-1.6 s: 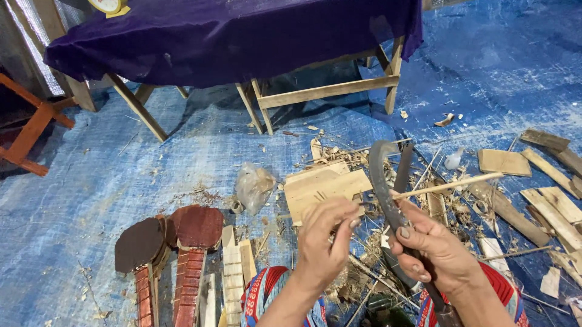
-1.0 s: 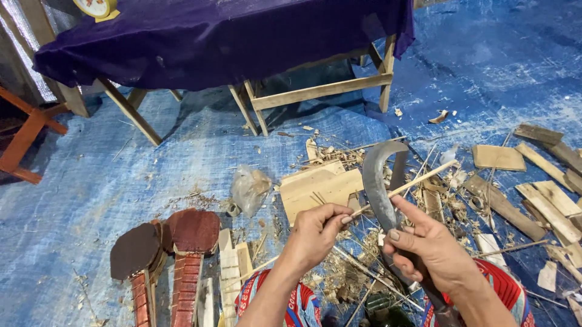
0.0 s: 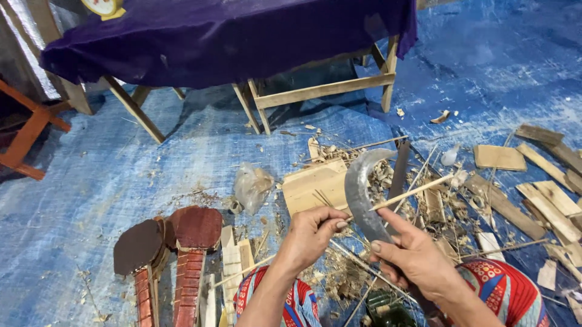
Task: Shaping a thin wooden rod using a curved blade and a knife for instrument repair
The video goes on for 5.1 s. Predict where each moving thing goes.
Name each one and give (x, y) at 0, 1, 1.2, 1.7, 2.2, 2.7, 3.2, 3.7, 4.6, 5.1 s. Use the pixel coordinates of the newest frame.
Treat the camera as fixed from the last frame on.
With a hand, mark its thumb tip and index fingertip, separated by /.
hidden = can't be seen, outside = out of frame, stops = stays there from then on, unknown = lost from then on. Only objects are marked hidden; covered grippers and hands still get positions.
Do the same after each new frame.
curved sickle blade: (374, 229) (416, 214) (373, 235) (385, 229) (407, 219) (367, 242) (364, 241) (383, 235) (372, 245) (358, 254)
thin wooden rod: (348, 220) (333, 233) (340, 229) (340, 230) (337, 235) (346, 237) (347, 239) (338, 235) (346, 238) (335, 242)
left hand: (340, 222)/(349, 219) (323, 235)/(334, 231) (333, 230)/(340, 225) (334, 233)/(341, 226) (328, 239)/(336, 233) (345, 237)/(344, 250) (348, 241)/(354, 236) (332, 241)/(337, 236) (337, 242)/(347, 243) (334, 242)/(335, 252)
right hand: (374, 247)/(381, 206) (415, 229)/(418, 195) (380, 255)/(381, 215) (383, 248)/(384, 215) (402, 241)/(396, 223) (375, 265)/(377, 220) (371, 267)/(377, 224) (385, 253)/(388, 216) (377, 270)/(378, 235) (367, 278)/(364, 243)

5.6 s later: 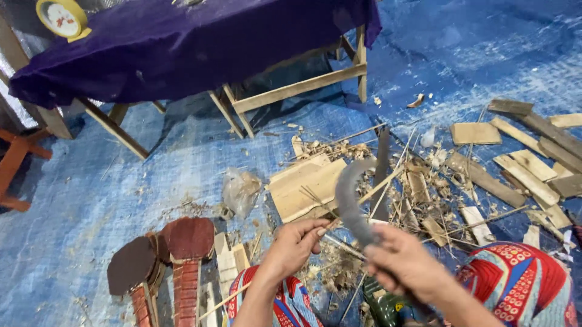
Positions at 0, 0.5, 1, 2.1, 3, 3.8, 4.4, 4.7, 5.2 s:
curved sickle blade: (361, 231) (355, 233) (346, 240) (347, 246) (371, 231) (419, 203) (389, 222) (388, 227) (390, 229)
thin wooden rod: (324, 230) (325, 230) (323, 233) (324, 236) (326, 238) (318, 236) (304, 227) (331, 236) (335, 241)
left hand: (320, 231)/(330, 224) (318, 232)/(329, 229) (320, 233)/(329, 236) (324, 234)/(329, 244) (320, 238)/(330, 245) (314, 241)/(324, 234) (299, 231)/(307, 227) (325, 241)/(335, 235) (329, 246)/(339, 239)
right hand: (366, 251)/(358, 236) (360, 257)/(353, 248) (355, 262)/(347, 252) (354, 269)/(353, 266) (376, 254)/(369, 246) (419, 217)/(421, 209) (400, 234)/(398, 200) (404, 245)/(437, 190) (399, 249)/(439, 192)

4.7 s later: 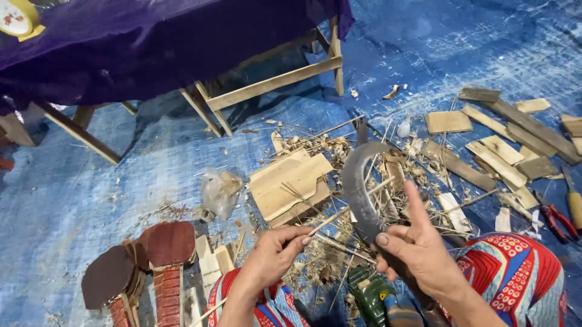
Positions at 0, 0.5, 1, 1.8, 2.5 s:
curved sickle blade: (366, 221) (369, 223) (387, 214) (416, 203) (396, 215)
thin wooden rod: (312, 233) (315, 238) (309, 243) (301, 243) (307, 244)
right hand: (382, 238)/(412, 181) (378, 242)/(415, 183) (393, 233)/(405, 181) (422, 226)/(421, 187) (400, 234)/(398, 201)

